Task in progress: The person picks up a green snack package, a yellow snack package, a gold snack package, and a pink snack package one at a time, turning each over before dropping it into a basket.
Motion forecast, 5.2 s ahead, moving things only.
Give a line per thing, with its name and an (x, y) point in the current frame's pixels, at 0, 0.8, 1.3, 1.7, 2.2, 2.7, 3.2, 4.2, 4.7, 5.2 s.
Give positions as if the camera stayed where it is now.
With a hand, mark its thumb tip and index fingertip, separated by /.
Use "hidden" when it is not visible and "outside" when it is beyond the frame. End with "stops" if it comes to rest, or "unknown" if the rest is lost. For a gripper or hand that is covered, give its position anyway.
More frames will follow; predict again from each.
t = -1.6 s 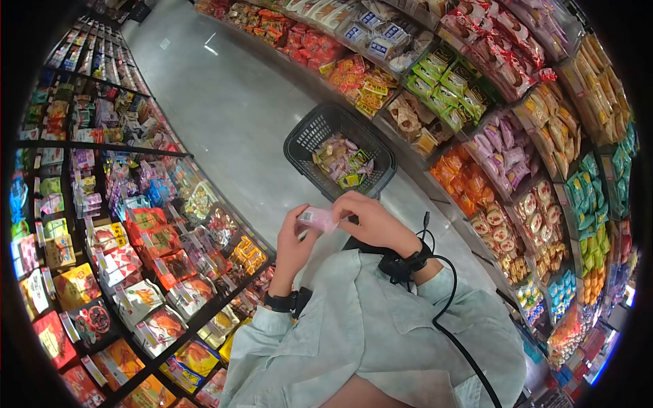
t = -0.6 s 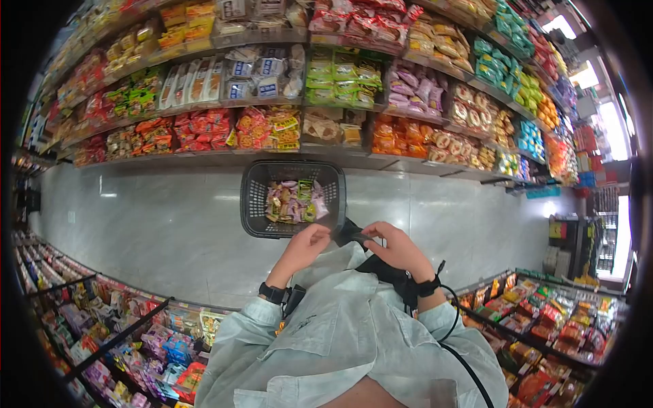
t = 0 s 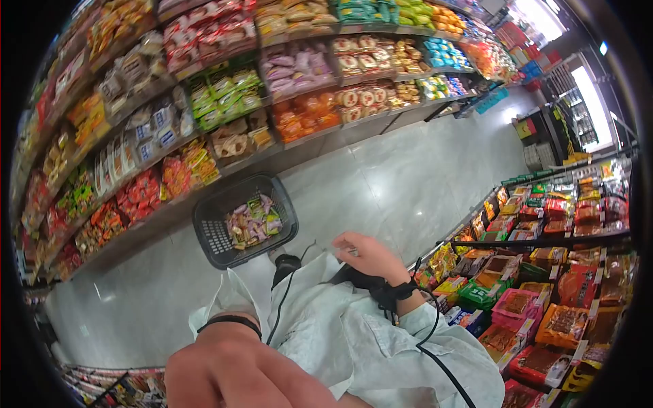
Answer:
pink snack package: hidden hidden hidden hidden hidden hidden hidden (354, 70) (450, 117) (440, 141)
right hand: (339, 255)/(337, 244) (438, 247)/(433, 240) (456, 199)/(452, 194) (457, 167)/(454, 163) (471, 134)/(468, 130) (466, 117)/(462, 114) (439, 90)/(436, 89) (440, 83)/(435, 80) (461, 115)/(445, 94) (452, 143)/(441, 132)

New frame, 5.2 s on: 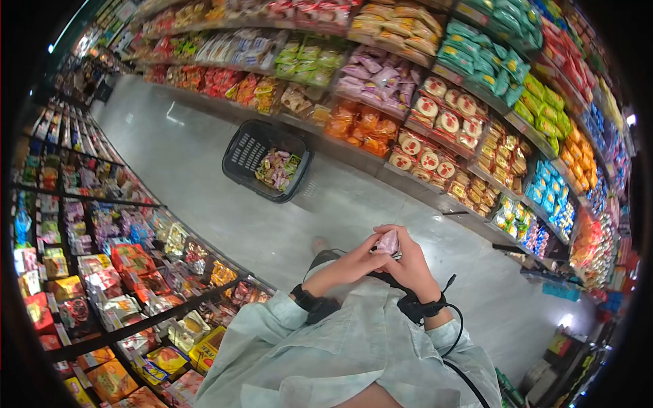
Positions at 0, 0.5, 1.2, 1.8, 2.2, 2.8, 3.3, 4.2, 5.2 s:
pink snack package: (387, 243) (270, 247) (217, 166) (220, 127) (199, 131) hidden hidden hidden hidden
left hand: (386, 255)/(391, 236) (265, 271)/(267, 249) (223, 180)/(216, 170) (213, 138)/(213, 129) (191, 155)/(195, 140) (206, 159)/(215, 149) (248, 203)/(255, 198) (351, 183)/(354, 181) (400, 92)/(397, 87)
right hand: (381, 254)/(383, 231) (252, 246)/(253, 237) (199, 147)/(203, 151) (202, 119)/(213, 108) (196, 132)/(204, 122) (222, 159)/(221, 157) (244, 220)/(249, 219) (365, 232)/(367, 228) (442, 147)/(445, 146)

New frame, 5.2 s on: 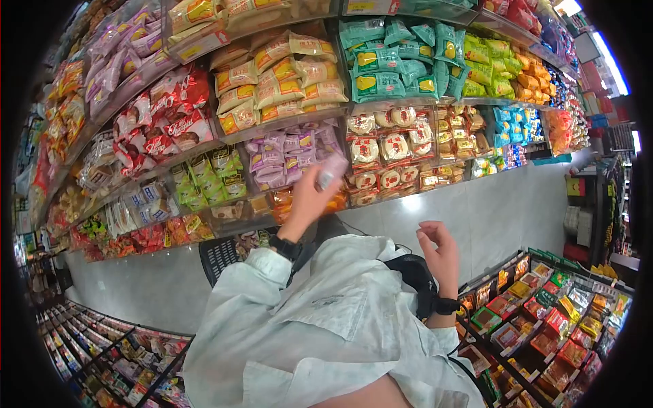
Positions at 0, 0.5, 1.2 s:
pink snack package: (330, 171) (403, 279) (365, 347)
left hand: (339, 184)/(328, 172) (409, 295)/(399, 275) (376, 355)/(362, 343)
right hand: (422, 236)/(423, 227) (420, 281)/(418, 258) (371, 345)/(365, 336)

